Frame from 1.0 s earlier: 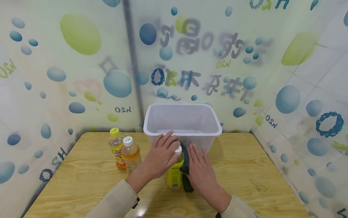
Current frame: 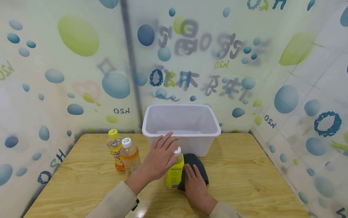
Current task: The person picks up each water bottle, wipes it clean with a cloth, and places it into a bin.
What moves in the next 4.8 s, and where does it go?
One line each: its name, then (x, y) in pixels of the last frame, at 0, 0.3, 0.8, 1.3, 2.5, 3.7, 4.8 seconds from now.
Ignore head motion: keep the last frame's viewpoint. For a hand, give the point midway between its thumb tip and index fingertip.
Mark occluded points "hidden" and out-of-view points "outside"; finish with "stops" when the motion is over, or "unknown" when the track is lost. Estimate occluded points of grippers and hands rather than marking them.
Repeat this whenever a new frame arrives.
yellow bottle with white cap: (175, 171) (175, 170) (175, 170) (175, 170) (175, 170) (177, 153) (163, 113)
dark gray and pink cloth: (193, 170) (193, 170) (190, 173) (211, 173) (215, 177) (216, 180) (216, 180)
left hand: (176, 150) (176, 150) (176, 149) (175, 150) (176, 149) (170, 133) (157, 92)
right hand: (182, 182) (180, 181) (187, 168) (214, 161) (196, 185) (211, 134) unknown

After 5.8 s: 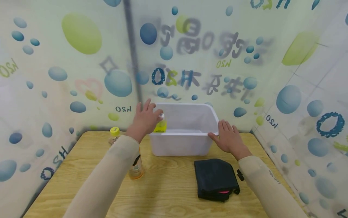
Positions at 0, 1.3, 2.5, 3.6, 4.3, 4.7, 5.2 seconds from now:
orange drink bottle with white cap: (136, 165) (136, 165) (136, 165) (133, 159) (135, 160) (144, 160) (165, 163)
dark gray and pink cloth: (216, 179) (216, 179) (212, 179) (216, 176) (216, 175) (214, 173) (198, 171)
left hand: (159, 116) (153, 112) (129, 139) (130, 141) (133, 142) (142, 143) (164, 145)

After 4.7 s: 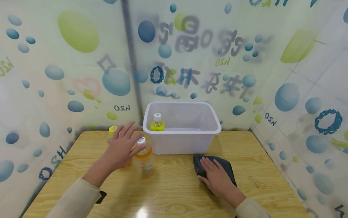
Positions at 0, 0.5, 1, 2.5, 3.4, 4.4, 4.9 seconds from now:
orange drink bottle with white cap: (144, 159) (165, 161) (173, 162) (174, 165) (174, 163) (172, 166) (171, 166)
dark gray and pink cloth: (214, 171) (197, 169) (195, 169) (185, 166) (186, 164) (182, 165) (182, 165)
left hand: (141, 142) (163, 144) (173, 145) stops
right hand: (196, 169) (193, 162) (190, 157) (179, 157) (177, 169) (175, 152) (176, 152)

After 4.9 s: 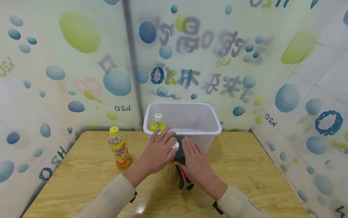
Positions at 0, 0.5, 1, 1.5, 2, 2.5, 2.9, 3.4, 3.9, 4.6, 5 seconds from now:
dark gray and pink cloth: (182, 165) (184, 172) (193, 167) (185, 170) (183, 165) (182, 165) (182, 170) (193, 167) (189, 167) (187, 171) (186, 167)
right hand: (176, 153) (178, 165) (177, 174) (179, 166) (178, 154) (180, 156) (178, 166) (178, 175) (180, 170) (181, 162) (181, 152)

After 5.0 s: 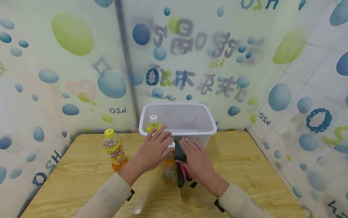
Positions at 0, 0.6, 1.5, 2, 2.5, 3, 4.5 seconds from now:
right hand: (176, 153) (175, 154) (174, 173) (176, 163) (175, 152) (176, 155) (176, 155)

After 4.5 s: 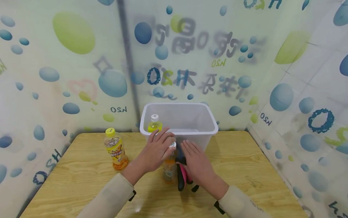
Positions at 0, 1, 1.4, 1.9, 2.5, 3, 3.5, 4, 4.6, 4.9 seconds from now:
dark gray and pink cloth: (182, 168) (179, 173) (190, 167) (186, 169) (187, 169) (179, 167) (178, 165) (179, 169) (189, 167) (186, 168)
right hand: (177, 155) (176, 168) (176, 176) (180, 168) (184, 157) (176, 153) (174, 153) (177, 161) (174, 173) (176, 170)

